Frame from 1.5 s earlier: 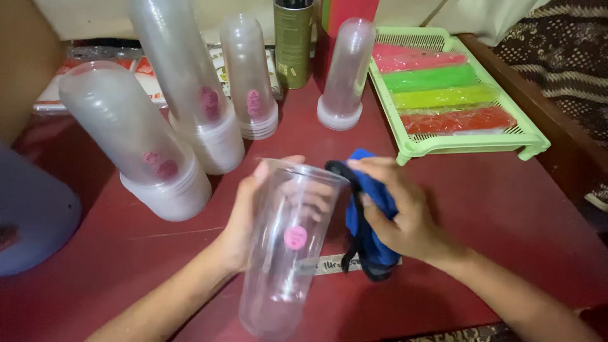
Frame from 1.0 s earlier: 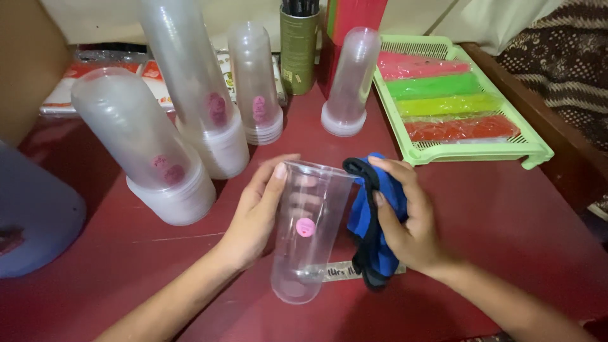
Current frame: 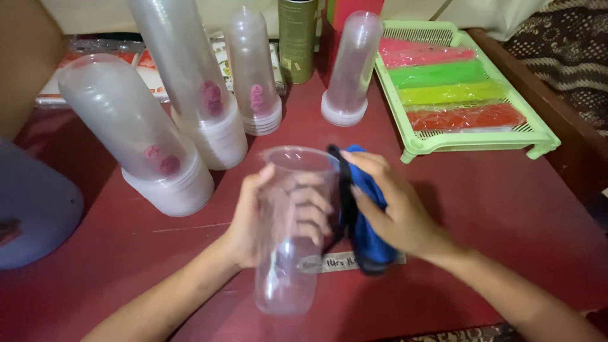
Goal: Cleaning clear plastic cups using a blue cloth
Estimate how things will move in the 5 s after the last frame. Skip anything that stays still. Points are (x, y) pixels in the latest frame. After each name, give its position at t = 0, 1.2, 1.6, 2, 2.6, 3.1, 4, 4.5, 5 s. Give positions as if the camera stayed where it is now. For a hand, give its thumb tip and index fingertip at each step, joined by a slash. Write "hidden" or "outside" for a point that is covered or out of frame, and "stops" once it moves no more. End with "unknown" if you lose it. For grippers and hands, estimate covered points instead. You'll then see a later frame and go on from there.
blue cloth with black trim: (365, 211) (346, 190) (336, 200) (320, 255) (373, 185) (370, 219) (356, 231) (360, 237) (360, 237)
clear plastic cup with pink sticker: (293, 231) (262, 176) (264, 177) (273, 181) (309, 228) (315, 227) (296, 192) (331, 157) (329, 155)
left hand: (266, 164)/(325, 181) (214, 144)/(259, 157) (213, 143)/(263, 159) (226, 150)/(264, 159) (296, 187)/(308, 174) (299, 194)/(309, 184) (261, 177)/(287, 160) (291, 179)/(285, 141) (291, 181)/(286, 141)
right hand: (353, 188)/(347, 158) (346, 194)/(325, 204) (334, 218)/(313, 218) (320, 277)/(300, 280) (364, 184)/(360, 150) (363, 187)/(352, 155) (355, 226)/(325, 178) (376, 183)/(334, 170) (377, 181)/(333, 166)

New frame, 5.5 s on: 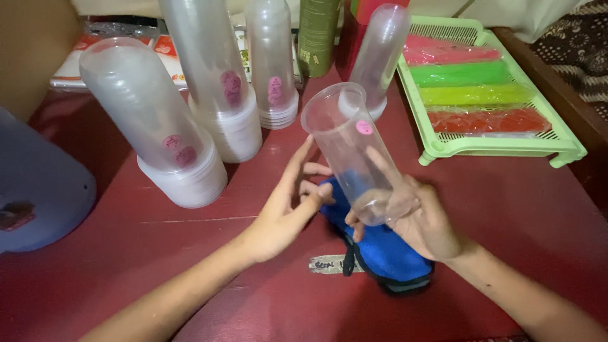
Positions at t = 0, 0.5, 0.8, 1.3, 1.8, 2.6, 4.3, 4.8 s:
clear plastic cup with pink sticker: (355, 155) (370, 155) (354, 163) (342, 181) (376, 152) hidden hidden hidden
short stack of clear plastic cups: (376, 59) (376, 59) (376, 59) (376, 59) (376, 59) (376, 59) (362, 78) (362, 68)
left hand: (325, 191)/(311, 139) (338, 209)/(319, 143) (326, 212)/(322, 148) (324, 214)/(330, 153) (334, 216)/(321, 150) (330, 221)/(329, 168) (327, 216)/(325, 161) (326, 204)/(290, 143)
right hand: (406, 177)/(367, 146) (432, 161)/(365, 158) (374, 218)/(385, 147) (365, 231)/(354, 194) (440, 169)/(381, 132) unknown

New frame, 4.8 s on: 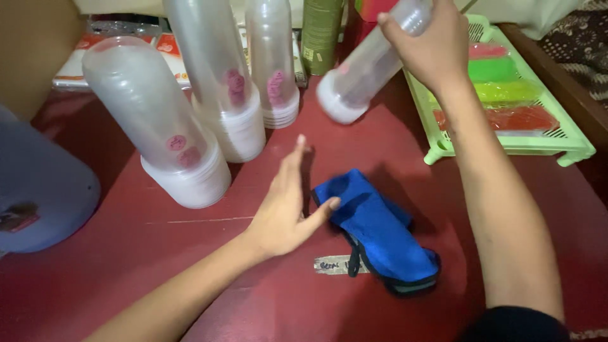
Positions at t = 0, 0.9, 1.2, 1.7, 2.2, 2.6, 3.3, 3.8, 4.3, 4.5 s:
short stack of clear plastic cups: (373, 62) (340, 124) (332, 128) (384, 187) (358, 138) (381, 100) (411, 51) (401, 56) stops
clear plastic cup: hidden hidden (467, 42) (379, 101) (376, 105) (376, 105) (376, 105) (375, 107) (360, 111) (353, 115)
left hand: (336, 201)/(299, 138) (267, 148)/(323, 174) (266, 146)/(317, 173) (303, 180)/(324, 227) (288, 175)/(328, 190) (299, 178)/(298, 135) (311, 181)/(304, 141) (316, 181)/(306, 141) (305, 172)/(291, 131) (306, 174)/(293, 132)
right hand: (381, 19)/(411, 5) (375, 74)/(375, 48) outside (364, 93)/(392, 41) (386, 137)/(376, 68) outside (398, 65)/(446, 10) (366, 76)/(386, 41) (396, 52)/(398, 37) (388, 57)/(394, 38)

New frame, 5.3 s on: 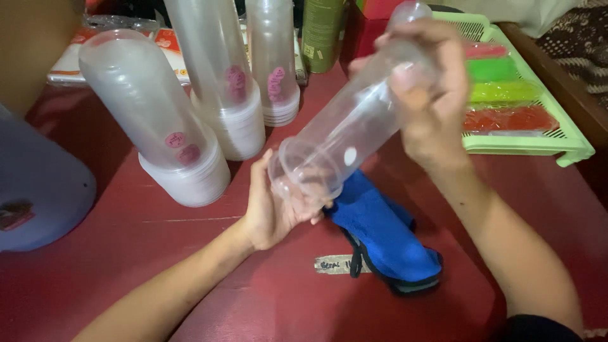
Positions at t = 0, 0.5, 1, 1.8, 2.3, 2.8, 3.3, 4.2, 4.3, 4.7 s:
clear plastic cup: (361, 119) (441, 65) (378, 111) (378, 111) (378, 111) (378, 111) (378, 111) (374, 100) (360, 99) (322, 145)
clear plastic cup with pink sticker: (333, 143) (322, 148) (326, 148) (398, 68) (441, 22) (412, 23) (409, 20) (419, 3) stops
left hand: (270, 151)/(327, 173) (271, 153)/(335, 184) (270, 155)/(330, 181) (285, 151)/(344, 174) (293, 156)/(343, 178) (306, 161)/(346, 179) (307, 162)/(344, 180) (316, 182)/(295, 154) (311, 177)/(290, 150) (286, 173)/(272, 144)
right hand: (396, 76)/(403, 31) (449, 29)/outside (418, 56)/(400, 22) unknown

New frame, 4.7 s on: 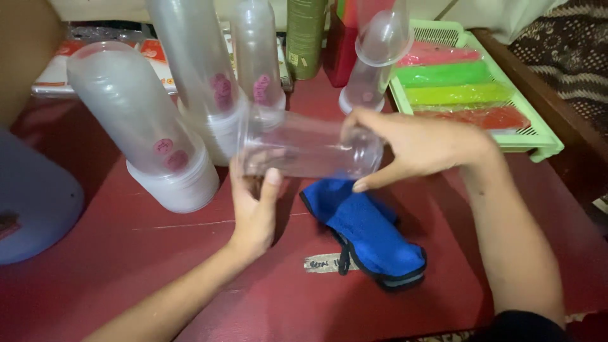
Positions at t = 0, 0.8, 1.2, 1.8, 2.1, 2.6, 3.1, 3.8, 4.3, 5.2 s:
blue cloth with black trim: (367, 230) (356, 210) (375, 191) (379, 195) (352, 213) (348, 211) (350, 216) (370, 200) (346, 250) (347, 231)
clear plastic cup: (309, 144) (279, 177) (289, 167) (300, 190) (325, 213) (302, 180) (310, 180) (323, 206) (316, 201) (321, 197)
left hand: (276, 172)/(261, 146) (254, 153)/(270, 156) (263, 159)/(282, 148) (281, 165)/(286, 150) (305, 201)/(309, 170) (275, 163)/(293, 157) (306, 176)/(303, 155) (313, 185)/(314, 183) (308, 183)/(323, 178) (312, 179)/(328, 176)
right hand: (357, 192)/(344, 146) (360, 221)/(338, 194) (381, 177)/(377, 145) (380, 222)/(397, 173) (350, 256)/(363, 199) (354, 237)/(338, 187) (365, 228)/(340, 191) (371, 223)/(362, 193) (366, 253)/(335, 230) (392, 240)/(335, 216)

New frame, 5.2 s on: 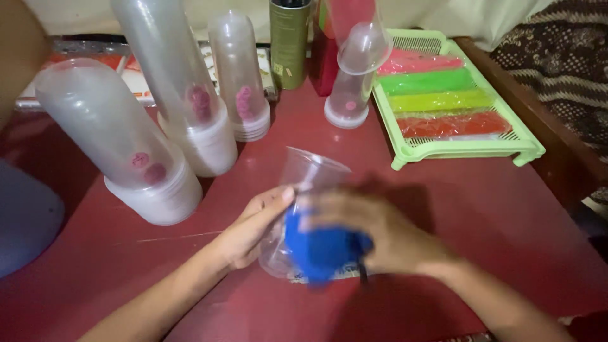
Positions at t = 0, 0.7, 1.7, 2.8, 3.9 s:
blue cloth with black trim: (323, 245) (305, 262) (325, 274) (296, 260) (363, 197)
clear plastic cup: (299, 211) (285, 213) (293, 219) (266, 184) (290, 194)
left hand: (290, 193)/(308, 188) (271, 177)/(298, 204) (290, 198)/(302, 190) (233, 169)/(269, 183) (262, 170)/(303, 183)
right hand: (370, 251)/(310, 230) (339, 257)/(294, 248) (358, 267)/(302, 257) (300, 255)/(277, 252) (357, 204)/(359, 172)

